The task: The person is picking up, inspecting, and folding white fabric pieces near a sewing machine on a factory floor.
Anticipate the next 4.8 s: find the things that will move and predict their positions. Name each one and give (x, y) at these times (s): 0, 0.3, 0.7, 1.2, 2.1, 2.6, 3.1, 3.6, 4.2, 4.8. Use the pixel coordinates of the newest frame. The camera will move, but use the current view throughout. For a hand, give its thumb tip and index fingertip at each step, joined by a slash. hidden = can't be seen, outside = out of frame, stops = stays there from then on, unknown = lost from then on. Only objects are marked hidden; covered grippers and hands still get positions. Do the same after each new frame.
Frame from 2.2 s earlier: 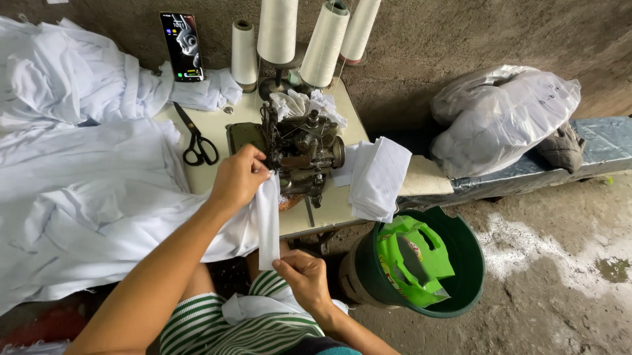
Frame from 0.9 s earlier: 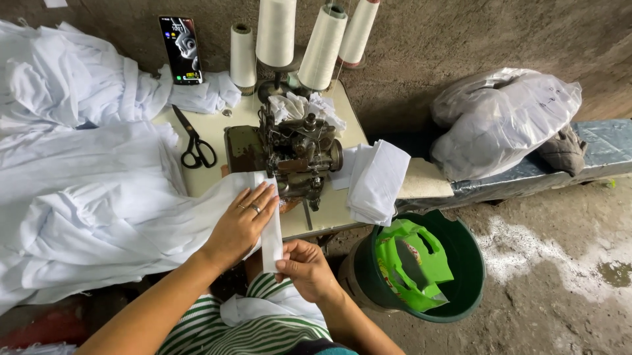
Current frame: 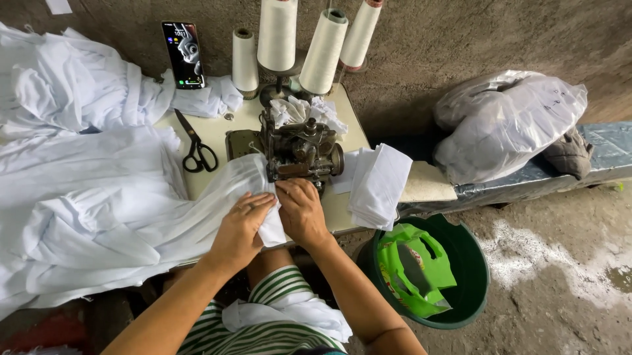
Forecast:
white fabric garment piece: (148, 227) (146, 227) (146, 228) (148, 228) (145, 225) (133, 226) (167, 240) (410, 257) hidden hidden
folded white fabric strip: (272, 222) (268, 213) (268, 202) (265, 189) (247, 161) (236, 174) hidden hidden hidden hidden
white fabric garment piece with pocket: hidden hidden hidden hidden hidden hidden hidden (65, 213) (65, 213) (56, 222)
left hand: (267, 217)/(278, 199) (264, 214)/(277, 198) (264, 210)/(276, 197) (270, 205)/(274, 195) (270, 188)/(271, 186) (233, 179)/(230, 161) (306, 217)/(306, 195) (169, 258)/(150, 233) (160, 247)/(154, 247) (157, 242)/(157, 243)
right hand: (284, 199)/(273, 190) (286, 210)/(275, 203) (285, 204)/(274, 200) (285, 202)/(275, 197) (300, 217)/(289, 214) (277, 240)/(271, 232) (280, 233)/(279, 226) (362, 262)/(350, 246) (196, 256)/(198, 243) (175, 244)/(177, 244)

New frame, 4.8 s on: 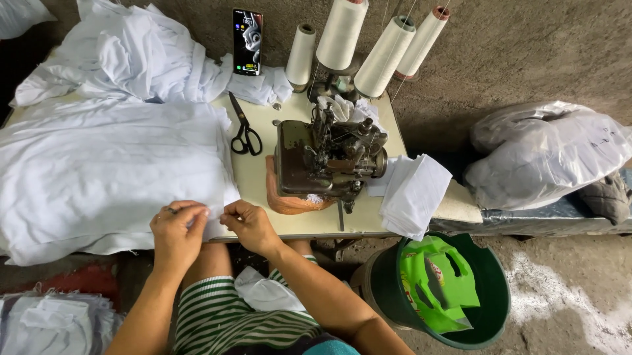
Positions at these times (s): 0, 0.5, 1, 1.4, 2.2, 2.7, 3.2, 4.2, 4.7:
white fabric garment piece with pocket: (123, 177) (114, 198) (165, 187) (190, 212) (204, 201) (212, 197) stops
folded white fabric strip: hidden hidden hidden hidden hidden (427, 188) (428, 186) (339, 230) (298, 226)
left hand: (207, 210)/(207, 212) (158, 254)/(160, 251) (117, 5)/(129, 12) (302, 177)/(301, 170) (331, 203)/(324, 178) (388, 211)/(389, 202) (412, 206)/(406, 199) (344, 214)/(345, 228) (284, 177)/(282, 184)
right hand: (222, 216)/(223, 216) (218, 203)/(186, 177) (252, 237)/(256, 240) (263, 227)/(274, 233) (354, 222)/(355, 218) (411, 207)/(410, 207) (418, 208)/(417, 209) (360, 259)/(361, 178) (321, 240)/(321, 234)

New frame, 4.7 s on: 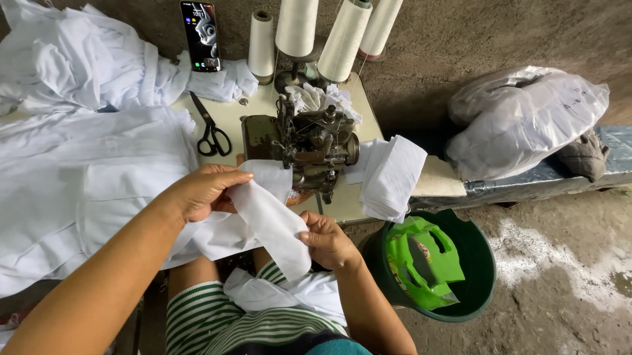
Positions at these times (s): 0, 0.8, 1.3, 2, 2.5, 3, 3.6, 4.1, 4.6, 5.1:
white fabric garment piece with pocket: (148, 212) (148, 212) (148, 212) (155, 211) (158, 208) (159, 205) (163, 210) (168, 206) stops
folded white fabric strip: (272, 225) (271, 212) (280, 205) (278, 220) (281, 241) (289, 223) (289, 211) (292, 205) (289, 194) (287, 178)
left hand: (251, 177)/(250, 184) (255, 177)/(254, 167) (267, 161)/(264, 155) (276, 169)/(273, 161) (301, 204)/(287, 174) (284, 204)/(295, 188) (287, 205)/(294, 187) (284, 198)/(293, 183) (281, 198)/(291, 185) (286, 195)/(292, 185)
right hand: (297, 236)/(297, 230) (289, 260)/(287, 260) (296, 255)/(297, 253) (283, 269)/(286, 277) (281, 272)/(284, 265) (293, 258)/(292, 259) (298, 189)/(292, 181) (297, 184)/(289, 175) (302, 183)/(292, 176) (301, 188)/(294, 185)

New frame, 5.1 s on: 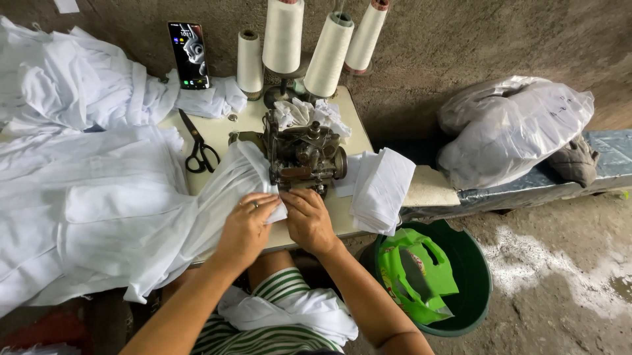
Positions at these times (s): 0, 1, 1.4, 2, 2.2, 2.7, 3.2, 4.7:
white fabric garment piece with pocket: (148, 229) (143, 230) (136, 226) (136, 232) (138, 233) (170, 256) (223, 287) (195, 290)
folded white fabric strip: (274, 197) (259, 167) (231, 162) (260, 201) (269, 215) (209, 249) hidden hidden
left hand: (274, 214)/(279, 203) (273, 199)/(275, 196) (264, 179)/(263, 168) (286, 199)/(283, 193) (280, 231)/(278, 214) (168, 258)/(159, 257) (188, 309)/(188, 291) (157, 271)/(160, 268)
right hand: (288, 207)/(280, 204) (305, 209)/(294, 207) (278, 258)/(279, 227) (259, 242)/(254, 236) (256, 242)/(248, 238) (226, 309)/(234, 295) (227, 254)/(231, 248) (225, 244)/(230, 248)

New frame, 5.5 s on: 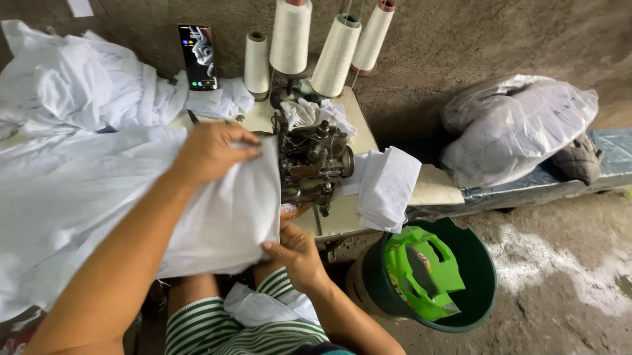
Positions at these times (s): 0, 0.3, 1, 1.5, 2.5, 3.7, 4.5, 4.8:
white fabric garment piece with pocket: (188, 217) (163, 238) (163, 231) (160, 237) stops
folded white fabric strip: hidden hidden hidden (395, 180) (399, 187) (280, 229) (248, 236) (254, 233)
left hand: (260, 153)/(261, 144) (266, 188)/(263, 181) (303, 212)/(288, 185) (344, 221)/(346, 213) (381, 214)/(389, 203) (244, 218)/(249, 221) (254, 223)/(248, 225) (259, 211)/(257, 216)
right hand: (265, 244)/(263, 229) (264, 274)/(262, 275) (301, 244)/(303, 246) (380, 206)/(381, 205) (422, 188)/(424, 187) (322, 229)/(329, 207) (272, 254)/(260, 231) (253, 254)/(249, 247)

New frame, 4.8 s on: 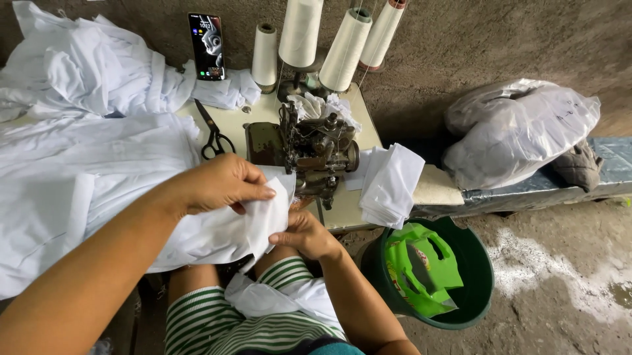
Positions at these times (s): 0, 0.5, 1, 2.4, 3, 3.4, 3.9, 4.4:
white fabric garment piece with pocket: (178, 227) (178, 227) (178, 227) (175, 212) (177, 212) (178, 212) (182, 211) (186, 207)
folded white fabric strip: (267, 219) (290, 227) (283, 211) (282, 233) (289, 226) (289, 214) (292, 205) (294, 197)
left hand: (273, 197)/(270, 202) (267, 173)/(270, 186) (268, 168)/(269, 159) (296, 197)/(285, 174) (276, 204)/(296, 190) (284, 204)/(296, 188) stops
right hand: (265, 239)/(261, 233) (311, 277)/(296, 269) (292, 264)/(300, 263) (280, 271)/(292, 262) (289, 260)/(292, 263) (299, 198)/(295, 190) (303, 189)/(296, 179) (306, 190)/(298, 187)

